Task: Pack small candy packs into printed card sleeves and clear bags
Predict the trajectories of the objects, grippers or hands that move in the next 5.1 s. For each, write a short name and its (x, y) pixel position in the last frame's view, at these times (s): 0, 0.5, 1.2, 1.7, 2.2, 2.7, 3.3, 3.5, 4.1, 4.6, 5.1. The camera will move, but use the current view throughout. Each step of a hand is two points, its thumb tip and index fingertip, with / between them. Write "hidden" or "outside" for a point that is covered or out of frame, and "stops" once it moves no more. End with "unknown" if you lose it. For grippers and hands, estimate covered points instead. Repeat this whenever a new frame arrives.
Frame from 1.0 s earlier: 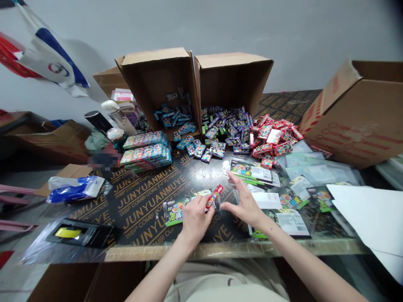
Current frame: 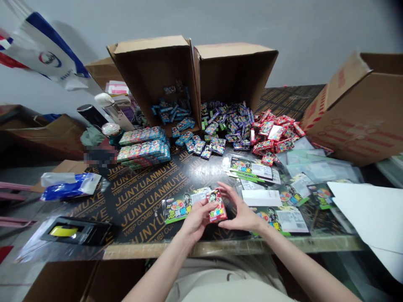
red candy pack: (217, 206) (223, 190) (215, 190) hidden hidden hidden hidden hidden hidden hidden hidden
printed card sleeve in clear bag: (185, 206) (192, 204) (192, 197) (189, 195) (187, 197) (179, 202) (194, 201) (210, 197) (222, 210) (226, 214) (230, 211)
green candy pack: hidden hidden hidden hidden (205, 142) (213, 192) (216, 193) (217, 171) (221, 181) (225, 186) hidden
left hand: (219, 203)/(220, 201) (200, 218)/(197, 185) (195, 211)/(191, 179) (196, 210)/(196, 180) (199, 207)/(196, 184) (213, 192)/(210, 191) (201, 212)/(197, 180) (210, 190)/(206, 181) (209, 180)/(215, 181) (221, 186)/(219, 186) (220, 190)/(225, 190)
right hand: (221, 224)/(220, 184) (225, 202)/(224, 180) (220, 200)/(221, 175) (204, 136)/(216, 132) (203, 153)/(207, 135) (220, 204)/(217, 175) (222, 206)/(220, 174) (227, 170)/(229, 162) (231, 179)/(229, 170) (233, 185)/(230, 183) (246, 186)/(238, 179)

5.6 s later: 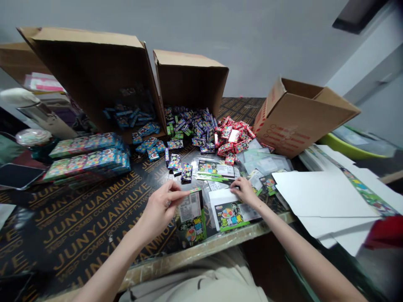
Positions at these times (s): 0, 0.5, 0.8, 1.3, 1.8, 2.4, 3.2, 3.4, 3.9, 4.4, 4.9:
printed card sleeve in clear bag: (191, 217) (189, 221) (185, 225) (185, 224) (150, 223) (174, 211) (166, 230) (163, 231) (165, 229) (159, 232) (143, 203)
left hand: (182, 197)/(193, 194) (181, 198)/(185, 199) (182, 199)/(183, 201) (187, 195)/(184, 198) (163, 227)/(170, 204) (174, 193)/(175, 181) (174, 201)/(175, 199) (176, 202)/(175, 201) (171, 204)/(176, 206) (171, 205)/(167, 207) (144, 202)/(145, 192)
right hand: (233, 188)/(231, 189) (231, 185)/(231, 187) (188, 188)/(195, 191) (183, 188)/(187, 183) (242, 187)/(238, 184) (239, 189)/(236, 192) (181, 194)/(183, 179) (179, 195)/(181, 180) (188, 183)/(187, 181) (167, 197)/(176, 199) (204, 171)/(204, 159)

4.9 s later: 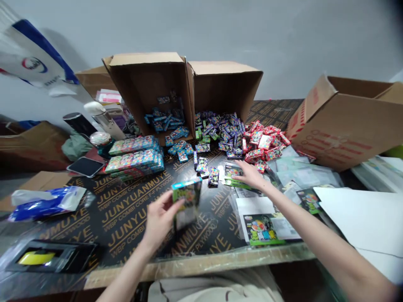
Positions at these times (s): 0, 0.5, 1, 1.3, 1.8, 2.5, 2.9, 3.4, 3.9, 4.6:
printed card sleeve in clear bag: (187, 202) (132, 160) stops
printed card sleeve in clear bag: (241, 174) (240, 177) (196, 199) (211, 232) (212, 245) (212, 212) (215, 216) (220, 226) (225, 231) (211, 223)
left hand: (182, 200)/(183, 191) (146, 164)/(150, 155) (205, 205)/(208, 185) (211, 233)/(221, 213) (214, 236)/(218, 226) (208, 217)/(208, 214) (211, 208)/(211, 199) (211, 202)/(214, 200) (218, 210)/(218, 209) (198, 206)/(198, 208)
right hand: (234, 177)/(234, 164) (246, 175)/(237, 170) (215, 212)/(200, 196) (217, 209)/(221, 192) (224, 224)/(221, 184) (218, 232)/(211, 220) (224, 201)/(217, 195) (229, 196)/(223, 194) (230, 205)/(226, 206) (227, 228)/(222, 217)

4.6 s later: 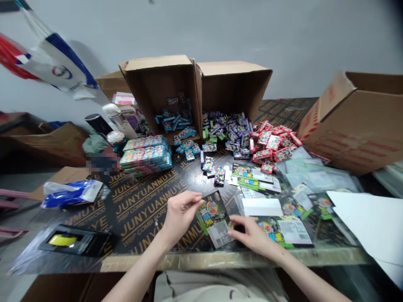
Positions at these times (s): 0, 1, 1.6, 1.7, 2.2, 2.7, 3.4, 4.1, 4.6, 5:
printed card sleeve in clear bag: (215, 220) (166, 207) (173, 206) (174, 209) (185, 210) (182, 210) (183, 208) (179, 210) (167, 212) (177, 213)
blue candy pack: (190, 155) (184, 181) (210, 203) (214, 201) (213, 205) hidden hidden hidden hidden hidden
purple candy pack: hidden hidden hidden hidden hidden hidden hidden (211, 190) (212, 214) (218, 189)
left hand: (202, 203)/(203, 205) (177, 202)/(177, 193) (195, 213)/(190, 190) (190, 220)/(188, 190) (195, 221)/(194, 188) (195, 223)/(197, 192) (196, 226)/(198, 198) (207, 191)/(210, 196) (176, 225)/(179, 198) (184, 228)/(185, 200)
right hand: (231, 226)/(226, 215) (189, 170)/(194, 178) (218, 216)/(216, 186) (221, 214)/(220, 186) (218, 220)/(216, 189) (213, 152)/(217, 145) (211, 147)/(215, 139) (215, 201)/(211, 174) (219, 224)/(208, 199) (217, 204)/(217, 181)

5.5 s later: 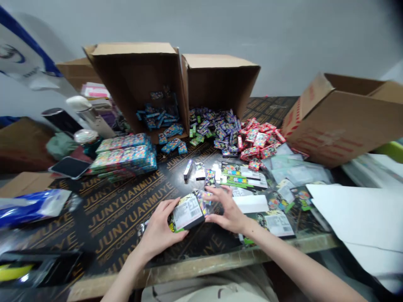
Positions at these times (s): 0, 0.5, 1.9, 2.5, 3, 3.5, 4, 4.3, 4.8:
printed card sleeve in clear bag: (176, 217) (195, 204) (190, 217) (186, 215) (174, 227) (182, 221) (197, 209) (211, 220) (217, 228)
red candy pack: (255, 164) (262, 157) (217, 211) hidden hidden hidden hidden hidden hidden
purple candy pack: (212, 174) (212, 174) (212, 174) (214, 171) (203, 212) (218, 204) (207, 183) hidden hidden
left hand: (186, 227)/(186, 199) (201, 216)/(203, 194) (195, 232)/(193, 194) (194, 230)/(196, 198) (201, 206)/(197, 210) (194, 234)/(194, 199) (198, 209)/(188, 185) (196, 194)/(203, 193) (208, 200)/(207, 200)
right hand: (210, 224)/(209, 189) (258, 165)/(254, 157) (220, 226)/(218, 191) (216, 182)/(217, 159) (209, 199)/(198, 197) (221, 217)/(217, 194) (221, 187)/(226, 170) (215, 182)/(221, 172) (225, 196)/(223, 193)

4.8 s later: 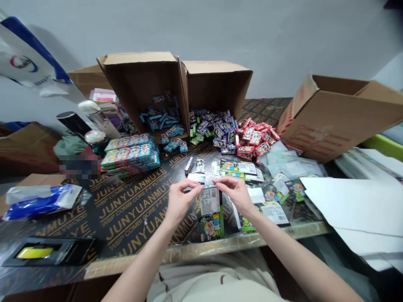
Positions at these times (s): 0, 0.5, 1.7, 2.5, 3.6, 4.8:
printed card sleeve in clear bag: (211, 212) (216, 216) (207, 198) stops
white sticker sheet: (254, 195) (254, 195) (255, 200) (248, 195) (250, 222) (246, 203)
left hand: (203, 188)/(202, 189) (209, 190)/(208, 192) (243, 194)/(240, 194) (246, 202)/(241, 196) (245, 209)/(240, 211) (238, 201)/(237, 204)
right hand: (218, 184)/(216, 183) (221, 186)/(220, 186) (278, 209)/(278, 212) (264, 205)/(260, 195) (253, 205)/(251, 206) (263, 202)/(267, 200)

